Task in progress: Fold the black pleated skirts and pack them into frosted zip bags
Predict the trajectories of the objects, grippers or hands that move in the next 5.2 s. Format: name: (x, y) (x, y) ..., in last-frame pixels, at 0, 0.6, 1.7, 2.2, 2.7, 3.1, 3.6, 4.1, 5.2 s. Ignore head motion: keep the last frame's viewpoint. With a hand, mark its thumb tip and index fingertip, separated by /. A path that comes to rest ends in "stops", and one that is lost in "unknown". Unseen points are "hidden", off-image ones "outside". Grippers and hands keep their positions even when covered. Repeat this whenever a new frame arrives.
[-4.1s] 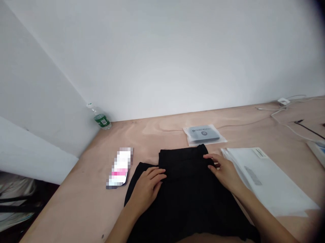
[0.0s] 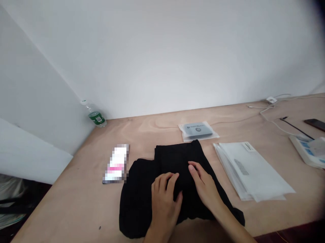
black pleated skirt: (178, 177) (179, 178) (178, 186) (178, 182) (179, 181) (188, 183) (189, 174) hidden (178, 175)
frosted zip bag with white label: (254, 169) (254, 169) (169, 161) (160, 153) (158, 153) (169, 151) (178, 158) (180, 169) (179, 175)
left hand: (176, 189)/(180, 175) (175, 192)/(184, 183) (173, 190)/(178, 178) (152, 181)/(157, 166) (151, 174)/(154, 159) (162, 174)/(169, 158) (177, 184)/(190, 166) (177, 199)/(188, 185) (162, 202)/(170, 201)
right hand: (191, 168)/(188, 164) (181, 175)/(177, 161) (189, 189)/(175, 175) (186, 169)/(189, 164) (184, 168)/(187, 162) (197, 173)/(193, 173) (190, 162)/(190, 160) unknown

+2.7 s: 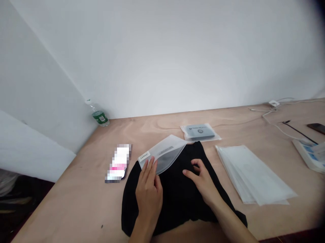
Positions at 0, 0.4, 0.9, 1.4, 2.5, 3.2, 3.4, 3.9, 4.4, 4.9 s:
black pleated skirt: (182, 182) (192, 184) (193, 175) hidden (181, 176) (182, 177) (182, 177) (181, 178) (180, 177) (179, 176)
frosted zip bag with white label: (162, 154) (173, 152) (183, 159) (184, 170) (182, 176) (184, 177) (183, 177) (181, 179) (180, 177) (179, 177)
left hand: (154, 174)/(158, 159) (165, 175)/(173, 159) (181, 185)/(193, 167) (180, 200)/(191, 186) (165, 203)/(173, 202) (153, 198)/(157, 200) (151, 196)/(155, 198) (154, 201)/(155, 198) (191, 187)/(180, 163) (179, 184)/(169, 162)
right hand: (187, 170)/(190, 163) (201, 175)/(197, 174) (194, 163)/(194, 161) unknown

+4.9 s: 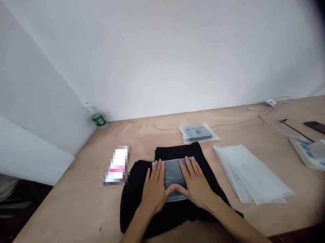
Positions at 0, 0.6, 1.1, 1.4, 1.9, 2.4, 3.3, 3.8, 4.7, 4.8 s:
black pleated skirt: (175, 177) (179, 166) (195, 133) (196, 131) stops
frosted zip bag with white label: (175, 178) (179, 166) (196, 133) (197, 132) stops
black pleated skirt: (179, 205) (179, 205) (179, 205) (179, 205) (184, 187) (185, 184) (179, 188) (180, 190) (170, 189) (169, 189)
left hand: (176, 185)/(166, 163) (142, 172)/(144, 159) (159, 180)/(158, 169) (158, 168)/(159, 162) (156, 152)/(153, 149) (159, 153)/(158, 151) (137, 239)/(140, 229) (131, 184)/(130, 181) (129, 193)/(123, 191) (128, 193)/(123, 191)
right hand: (175, 186)/(181, 162) (198, 158)/(195, 158) (204, 136)/(203, 137) (204, 138)/(204, 140) (194, 146)/(195, 143) (204, 147)/(204, 148) (230, 219)/(222, 213) (219, 172)/(216, 171) (172, 195)/(163, 190) (168, 192)/(159, 185)

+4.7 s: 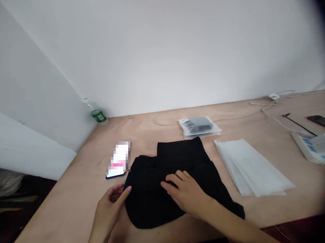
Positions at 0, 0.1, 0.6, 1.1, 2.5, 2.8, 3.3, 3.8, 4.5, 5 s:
black pleated skirt: (172, 182) (170, 182) (176, 177) (176, 174) (179, 174) (179, 173) (179, 180) (180, 178) (185, 177) (188, 167)
frosted zip bag with printed logo: (254, 166) (254, 166) (254, 166) (254, 166) (254, 166) (254, 166) (186, 159) (157, 149) (163, 148) (176, 151)
left hand: (131, 187)/(125, 185) (130, 187)/(126, 184) (172, 182)/(175, 180) (168, 178)/(154, 168) (174, 190)/(185, 184) (175, 192)/(185, 183) (179, 185)/(183, 175) (146, 173)/(150, 158) (158, 169)/(164, 153) (179, 177)/(190, 160)
right hand: (174, 188)/(164, 184) (169, 186)/(161, 179) (174, 169)/(172, 163) (184, 171)/(180, 163) (184, 176)/(183, 159) (222, 162)/(227, 155) (193, 184)/(181, 171) (187, 165)/(193, 159) (189, 166)/(187, 164) (187, 158)/(187, 152)

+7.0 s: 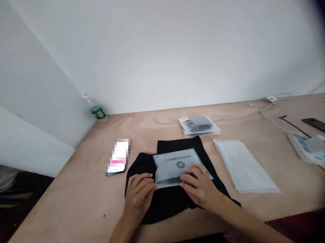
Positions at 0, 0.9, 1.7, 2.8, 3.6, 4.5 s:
black pleated skirt: (179, 169) (179, 174) (182, 175) (200, 120) stops
frosted zip bag with printed logo: (180, 168) (179, 175) (182, 175) (201, 120) stops
black pleated skirt: (178, 196) (178, 196) (178, 196) (178, 196) (185, 176) (184, 177)
left hand: (153, 184)/(157, 187) (192, 183)/(178, 159) (166, 170)/(165, 156) (160, 158)/(160, 154) (162, 145)/(160, 145) (158, 159)/(160, 162)
right hand: (187, 186)/(183, 189) (181, 177)/(179, 159) (192, 195)/(185, 192) (208, 133)/(207, 128) (199, 140)/(202, 135) (206, 150)/(204, 142)

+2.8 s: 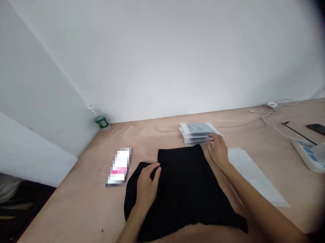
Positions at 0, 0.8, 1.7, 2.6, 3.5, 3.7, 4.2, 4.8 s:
black pleated skirt: (184, 189) (185, 187) (185, 189) (179, 191) (176, 190) (172, 190) (177, 185) (178, 182)
left hand: (159, 168)/(160, 164) (161, 154)/(160, 154) (157, 170)/(160, 173) (139, 224)/(137, 233) (132, 182)/(126, 180) (127, 190)/(125, 191) (158, 183)/(157, 183) (167, 182)/(155, 174)
right hand: (208, 142)/(207, 136) (199, 148)/(202, 144) (206, 159)/(204, 151) (232, 211)/(230, 215) (207, 172)/(204, 166) (181, 193)/(174, 185) (173, 184)/(167, 173) (183, 180)/(178, 178)

